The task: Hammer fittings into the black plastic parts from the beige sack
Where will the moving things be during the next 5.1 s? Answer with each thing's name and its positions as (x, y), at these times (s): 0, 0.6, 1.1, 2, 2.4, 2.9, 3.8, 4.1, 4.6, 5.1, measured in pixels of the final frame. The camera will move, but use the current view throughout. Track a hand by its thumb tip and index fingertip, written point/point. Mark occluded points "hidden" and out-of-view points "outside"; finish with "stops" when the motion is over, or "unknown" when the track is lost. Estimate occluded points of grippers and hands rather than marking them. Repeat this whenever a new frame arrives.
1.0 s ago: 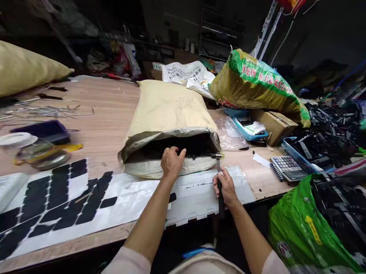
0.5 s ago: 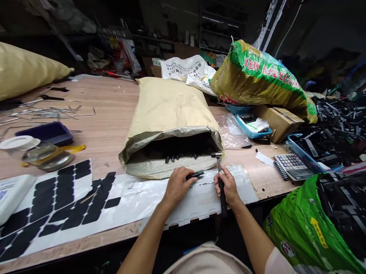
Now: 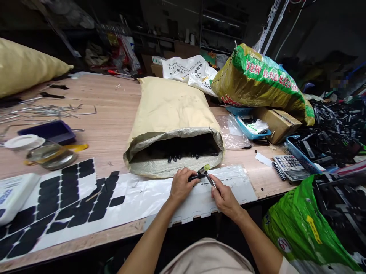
small hammer with black grip: (214, 186) (210, 190) (225, 183) (224, 183) (224, 183) (225, 183) (217, 181) (213, 180) (207, 182) (222, 180)
black plastic part: (196, 177) (195, 177) (197, 196) hidden hidden hidden hidden hidden hidden hidden
left hand: (198, 179)/(197, 175) (196, 179)/(193, 166) (197, 198)/(200, 195) (205, 234)/(204, 229) (205, 162)/(204, 160) (198, 154)/(195, 152) (196, 171)/(196, 167) stops
right hand: (213, 189)/(209, 174) (207, 191)/(201, 178) (223, 173)/(217, 169) (222, 174)/(217, 171) (221, 174)/(216, 170) (221, 174)/(216, 170) (215, 181)/(211, 172) (210, 180)/(207, 167) (205, 181)/(201, 170) (221, 171)/(220, 164)

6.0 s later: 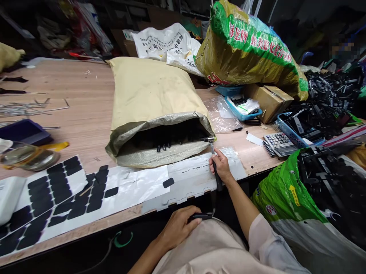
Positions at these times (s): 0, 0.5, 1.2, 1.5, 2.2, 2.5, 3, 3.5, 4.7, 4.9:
small hammer with black grip: (214, 163) (214, 163) (216, 163) (215, 163) (208, 172) (204, 172) (213, 166) stops
black plastic part: hidden hidden (204, 140) (191, 160) (188, 165) (189, 165) (186, 163) (199, 208) hidden hidden
black plastic part: hidden hidden hidden hidden hidden hidden hidden hidden (181, 140) (184, 160)
left hand: (200, 218)/(201, 218) (196, 210)/(197, 205) (202, 140)/(202, 140) (192, 161)/(193, 159) (190, 166)/(191, 163) (191, 166)/(191, 163) (187, 165)/(189, 164) (200, 213)/(203, 208) (182, 142)/(181, 142) (186, 160)/(186, 159)
right hand: (213, 155)/(211, 146) (212, 155)/(211, 146) (214, 153)/(215, 145) (213, 153)/(213, 145) (206, 172)/(202, 161) (204, 173)/(200, 162) (210, 161)/(209, 157) stops

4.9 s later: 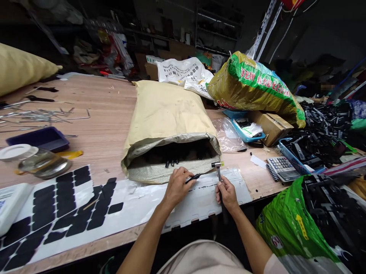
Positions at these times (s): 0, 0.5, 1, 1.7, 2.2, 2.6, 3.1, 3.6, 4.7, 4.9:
small hammer with black grip: (220, 188) (213, 191) (209, 195) (220, 186) (219, 187) (219, 186) (219, 185) (218, 187) (208, 190) (213, 188)
black plastic part: (192, 178) (193, 182) (192, 182) (204, 219) hidden hidden hidden hidden hidden hidden
black plastic part: (167, 164) (167, 164) (167, 164) (167, 164) (167, 164) (167, 164) (166, 163) (191, 180) stops
left hand: (194, 178)/(194, 177) (195, 183)/(196, 179) (196, 184)/(196, 181) (205, 221)/(209, 218) (205, 234)/(205, 228) (206, 217)/(208, 217) (168, 162)/(165, 161) (191, 182)/(192, 179) stops
right hand: (219, 182)/(217, 175) (211, 191)/(208, 182) (207, 194)/(202, 185) (219, 179)/(216, 177) (218, 180)/(214, 176) (217, 180)/(214, 177) (218, 180)/(214, 175) (217, 181)/(213, 177) (206, 190)/(201, 186) (213, 184)/(209, 179)

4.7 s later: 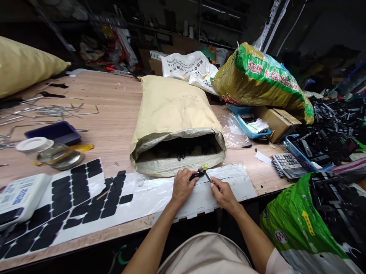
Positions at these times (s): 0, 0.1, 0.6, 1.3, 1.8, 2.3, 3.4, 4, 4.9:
small hammer with black grip: (213, 184) (218, 182) (225, 183) (223, 183) (222, 182) (223, 183) (213, 189) (222, 180) (222, 181)
black plastic part: (196, 175) (197, 175) (205, 237) hidden hidden hidden hidden hidden hidden
black plastic part: (183, 156) (183, 156) (183, 156) (183, 156) (191, 165) (199, 175) (197, 176) (206, 193) hidden
left hand: (196, 177)/(197, 174) (196, 177)/(197, 174) (205, 234)/(206, 236) (211, 214)/(212, 215) (184, 156)/(181, 157) (199, 177)/(199, 175) (199, 178)/(199, 171) (202, 194)/(206, 191) unknown
right hand: (211, 184)/(206, 180) (218, 179)/(214, 174) (224, 174)/(219, 170) (222, 175)/(217, 171) (221, 175)/(217, 171) (221, 176)/(217, 171) (211, 190)/(207, 179) (221, 176)/(220, 169) (220, 177)/(218, 169)

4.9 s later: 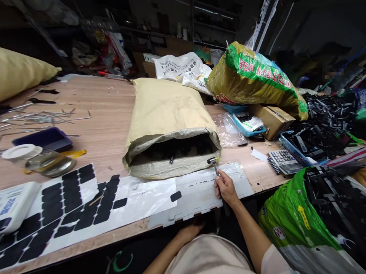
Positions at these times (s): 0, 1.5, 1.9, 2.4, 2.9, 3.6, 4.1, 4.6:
small hammer with black grip: (218, 180) (218, 178) (217, 182) (212, 185) (207, 184) (216, 177) stops
black plastic part: (172, 160) (195, 175) (194, 173) (193, 175) (191, 175) (207, 231) hidden hidden
right hand: (216, 176)/(214, 169) (216, 176)/(214, 169) (214, 181)/(212, 173) (211, 185)/(208, 173) (206, 185)/(203, 174) (215, 174)/(213, 166) stops

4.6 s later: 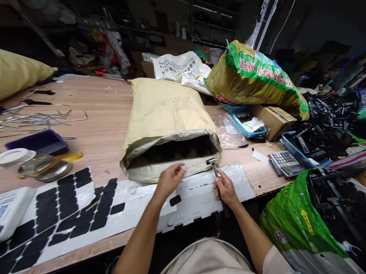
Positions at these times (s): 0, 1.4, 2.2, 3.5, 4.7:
black plastic part: hidden (171, 160) (171, 160) (171, 160) (194, 172)
left hand: (186, 169)/(186, 169) (195, 174)/(195, 171) (194, 174)/(196, 171) (208, 232)/(206, 229) (192, 172)/(193, 170)
right hand: (216, 178)/(214, 169) (215, 179)/(214, 168) (209, 183)/(206, 170) (216, 175)/(215, 166) (216, 175)/(213, 167)

